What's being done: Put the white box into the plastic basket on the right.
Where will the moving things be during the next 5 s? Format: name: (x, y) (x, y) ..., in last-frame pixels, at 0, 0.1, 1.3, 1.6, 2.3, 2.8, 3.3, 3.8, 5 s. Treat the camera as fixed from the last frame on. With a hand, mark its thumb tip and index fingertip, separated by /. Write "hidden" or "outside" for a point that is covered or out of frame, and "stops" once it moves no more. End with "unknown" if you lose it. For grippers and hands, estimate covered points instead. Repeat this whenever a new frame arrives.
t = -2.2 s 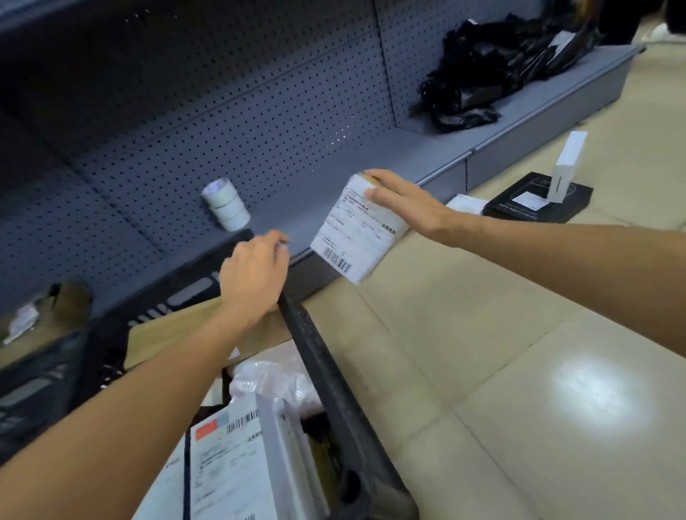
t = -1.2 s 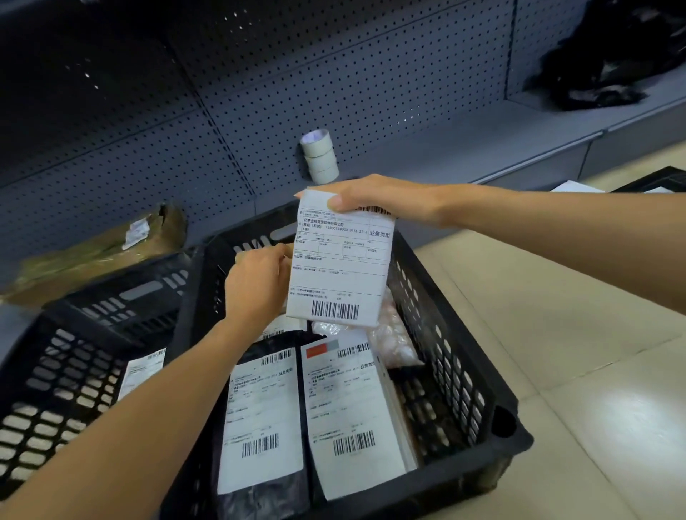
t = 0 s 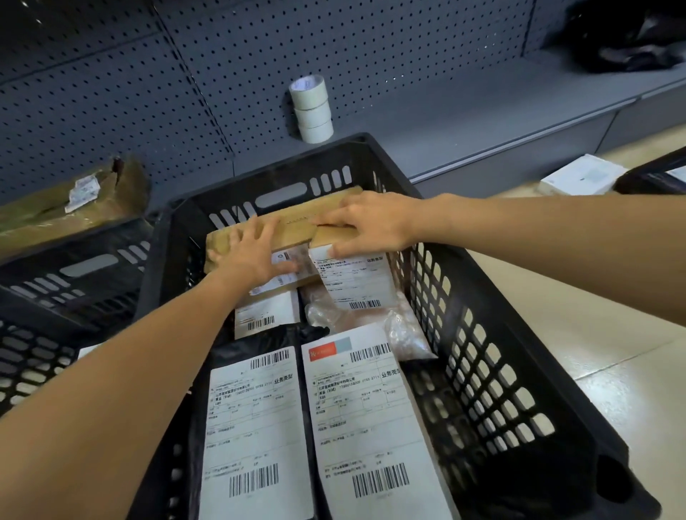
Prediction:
small cardboard box with white label: (352, 268) (351, 273) (338, 283) (312, 288) (304, 265) (314, 254) (275, 282) (248, 299) (253, 305)
long brown cardboard box: (284, 236) (284, 236) (284, 236) (289, 235) (280, 254) (290, 254) (297, 229) (299, 232) (300, 237)
left hand: (299, 264)/(277, 214) (296, 266)/(274, 214) (285, 261)/(272, 216) (269, 263)/(271, 216) (241, 276)/(250, 226) (229, 272)/(236, 234) (191, 267)/(226, 244) (191, 264)/(226, 247) (233, 257)/(229, 242)
right hand: (327, 247)/(310, 212) (329, 260)/(310, 220) (319, 276)/(291, 234) (294, 282)/(269, 239) (286, 248)/(265, 196) (296, 232)/(282, 180) (263, 285)/(252, 220) (246, 277)/(242, 231) (286, 268)/(299, 300)

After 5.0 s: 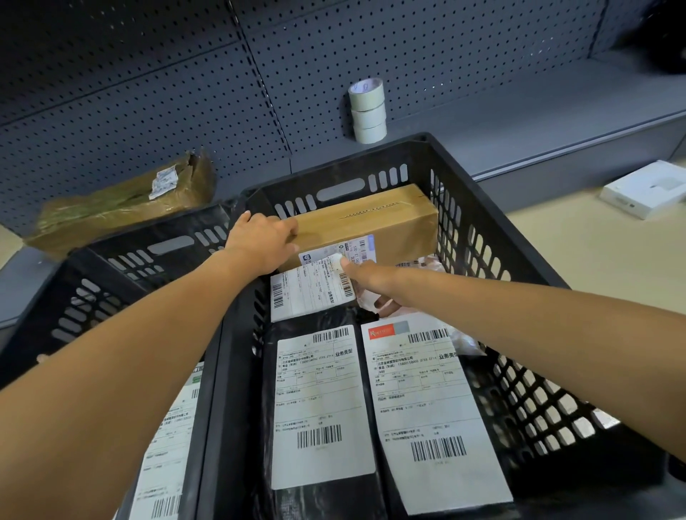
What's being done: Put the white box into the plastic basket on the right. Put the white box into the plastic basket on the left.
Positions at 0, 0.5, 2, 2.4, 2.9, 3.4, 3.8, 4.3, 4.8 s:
flat white box with shipping label: (647, 188) (647, 188) (647, 188) (647, 188) (647, 188) (654, 185) (643, 198) (626, 221) (615, 233)
left hand: (297, 243)/(293, 230) (309, 234)/(305, 221) (597, 204)/(597, 208) (577, 226)/(573, 231) (580, 219)/(568, 222) (572, 210)/(567, 207) (582, 210)/(578, 206) (582, 215)/(582, 212) (563, 192)/(559, 187)
right hand: (347, 255)/(354, 287) (368, 233)/(376, 236) (654, 215)/(633, 217) (653, 227)/(655, 218) (637, 230)/(648, 206) (633, 227)/(643, 196) (627, 232)/(637, 200) (583, 253)/(586, 215) (606, 263)/(590, 227)

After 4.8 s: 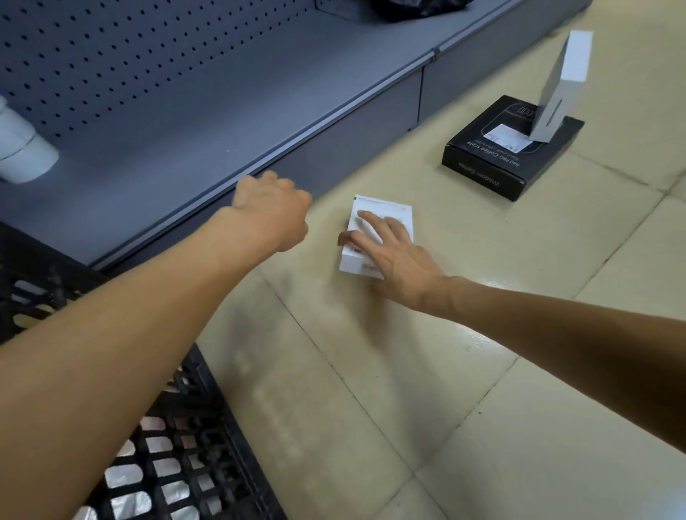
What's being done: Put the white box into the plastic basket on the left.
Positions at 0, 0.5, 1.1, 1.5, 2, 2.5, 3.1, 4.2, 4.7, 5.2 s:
flat white box with shipping label: (377, 236) (349, 293) (290, 176) outside hidden hidden outside outside outside (62, 478)
left hand: (295, 209)/(295, 198) (312, 225)/(315, 210) (172, 262)/(88, 169) outside unknown
right hand: (377, 279)/(345, 241) (359, 257)/(362, 246) (410, 103)/(390, 152) (115, 203)/(81, 270) unknown

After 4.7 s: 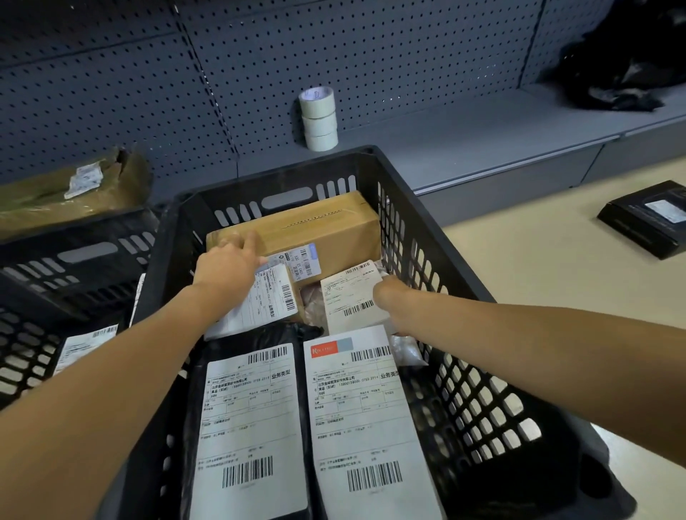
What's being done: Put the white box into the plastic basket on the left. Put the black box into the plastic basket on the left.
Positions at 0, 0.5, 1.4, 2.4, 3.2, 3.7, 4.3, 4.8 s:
flat white box with shipping label: (358, 296) (355, 296) (353, 289) (388, 290) hidden hidden hidden hidden
left hand: (259, 258)/(249, 239) (259, 257)/(249, 233) (262, 258)/(249, 232) (362, 151)/(364, 153) (593, 191)/(557, 209) (600, 215)/(581, 234) (564, 264)/(575, 262) (579, 306)/(588, 268)

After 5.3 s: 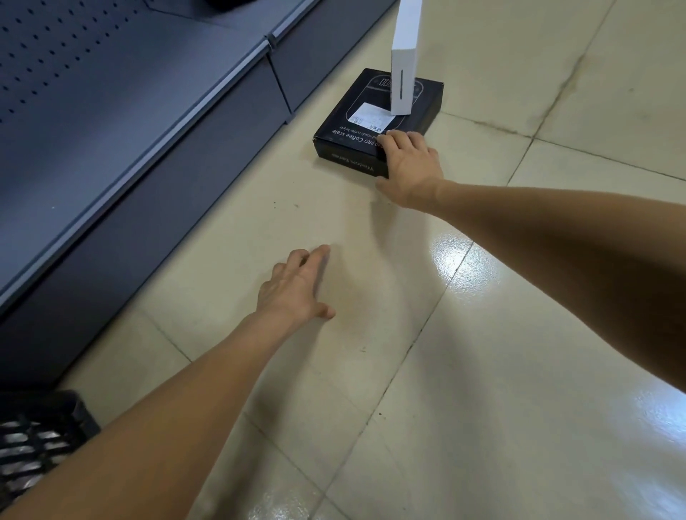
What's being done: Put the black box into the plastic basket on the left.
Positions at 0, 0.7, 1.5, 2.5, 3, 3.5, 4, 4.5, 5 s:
flat white box with shipping label: (406, 56) (357, 72) (270, 223) (158, 417) (32, 455) outside hidden hidden hidden
black coffee scale box: (378, 122) (347, 141) (283, 295) (257, 400) stops
left hand: (334, 311)/(326, 243) (327, 311)/(325, 236) (244, 287)/(197, 251) (99, 399)/(72, 316) outside outside unknown
right hand: (380, 176)/(382, 134) (351, 184)/(348, 144) (307, 366)/(273, 312) (334, 331)/(337, 334) (148, 328)/(155, 343) outside/(9, 324) outside unknown

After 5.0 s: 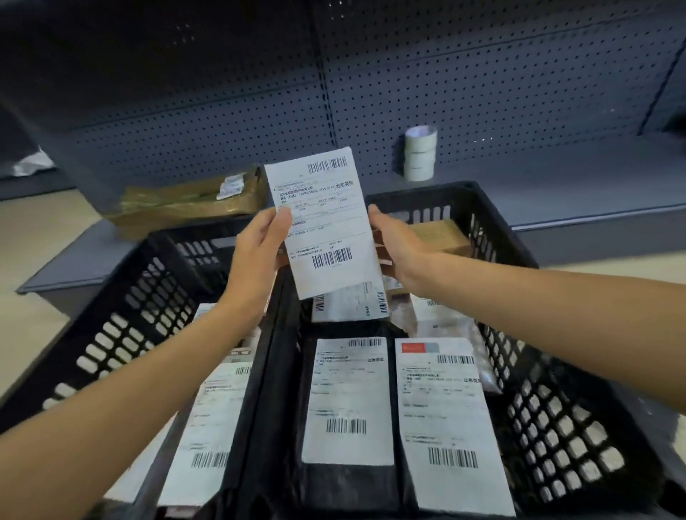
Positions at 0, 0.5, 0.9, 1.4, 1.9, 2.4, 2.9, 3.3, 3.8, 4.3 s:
flat white box with shipping label: (323, 223) (204, 250) (180, 284) (196, 318) (198, 324) (200, 322) (190, 319) hidden hidden hidden
left hand: (286, 210)/(302, 206) (176, 238)/(196, 237) (154, 271)/(171, 273) (175, 296)/(185, 309) (224, 325)/(208, 300) (213, 312)/(205, 295) (214, 247)/(221, 238) (349, 210)/(360, 207) (562, 212)/(563, 221) (626, 308)/(614, 300)
right hand: (367, 208)/(349, 229) (286, 244)/(276, 250) (226, 270)/(216, 273) (240, 311)/(231, 312) (245, 316)/(247, 321) (228, 313)/(222, 316) (241, 270)/(235, 262) (403, 232)/(393, 225) (600, 243)/(590, 224) (656, 337)/(648, 308)

